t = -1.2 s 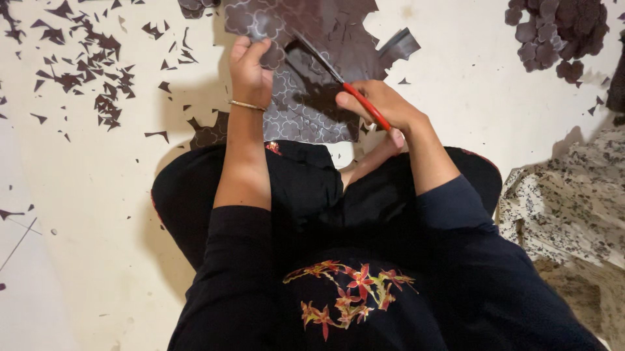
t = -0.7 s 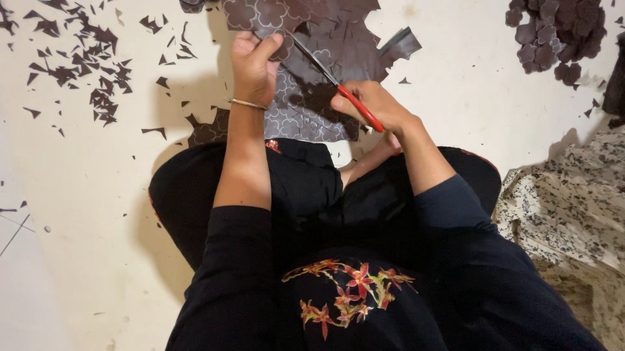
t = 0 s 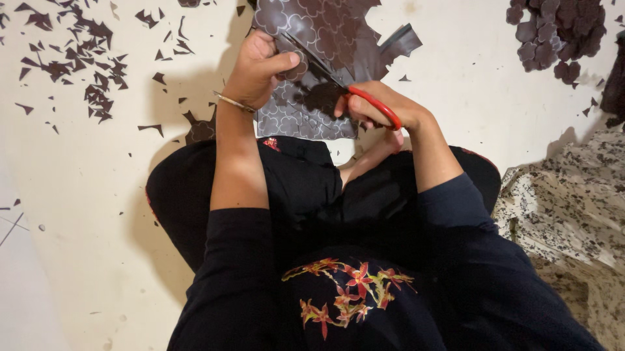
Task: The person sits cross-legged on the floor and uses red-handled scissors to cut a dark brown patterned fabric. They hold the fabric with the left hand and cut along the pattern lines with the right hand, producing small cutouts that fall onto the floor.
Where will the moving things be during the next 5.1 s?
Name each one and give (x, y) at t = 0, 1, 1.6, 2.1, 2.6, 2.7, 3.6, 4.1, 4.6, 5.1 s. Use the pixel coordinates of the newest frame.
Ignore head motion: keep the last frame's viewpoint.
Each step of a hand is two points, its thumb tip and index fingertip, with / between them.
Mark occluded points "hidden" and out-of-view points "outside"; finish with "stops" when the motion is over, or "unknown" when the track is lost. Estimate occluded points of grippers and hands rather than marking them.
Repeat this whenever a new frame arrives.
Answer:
red-handled scissors: (345, 87) (344, 88) (392, 49) (407, 37) (401, 52) (398, 54) (439, 35) (397, 41) (369, 54) (372, 51)
dark brown flower-patterned fabric sheet: (311, 27) (312, 28) (299, 25) (320, 39) (323, 34) (317, 34) (327, 40) (296, 19) (304, 21) (312, 26)
left hand: (295, 57)/(299, 36) (297, 57)/(299, 34) (275, 54)/(266, 47) (270, 53)/(288, 45) (321, 71)/(322, 65) (325, 67)/(315, 65) (316, 65)/(300, 82) (274, 32)/(278, 61) (283, 31)/(271, 34) (291, 37)/(287, 32)
right hand: (348, 100)/(342, 116) (348, 99)/(338, 119) (385, 65)/(373, 79) (370, 54)/(381, 53) (365, 58)/(380, 57) (361, 60)/(377, 61) (395, 37)/(413, 39) (375, 49)/(379, 48) (354, 68)/(363, 71) (366, 61)/(357, 74)

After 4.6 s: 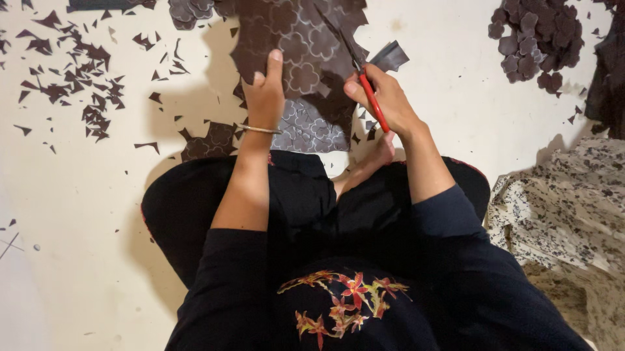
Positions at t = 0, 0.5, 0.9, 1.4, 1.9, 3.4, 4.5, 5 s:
dark brown flower-patterned fabric sheet: (296, 41) (303, 46) (305, 49) (305, 48) (303, 49) (309, 48) (321, 51) (322, 52)
left hand: (276, 51)/(264, 53) (284, 57)/(280, 51) (284, 58)/(287, 63) (283, 60)/(279, 58) (280, 58)/(284, 73) (283, 60)/(290, 65) (296, 66)/(298, 57) (298, 68)/(300, 62)
right hand: (345, 86)/(354, 87) (356, 79)/(348, 90) (357, 83)/(350, 94) (363, 82)/(353, 94) (364, 86)/(352, 96) (367, 77)/(361, 105) (371, 66)/(352, 104) (366, 69)/(349, 99)

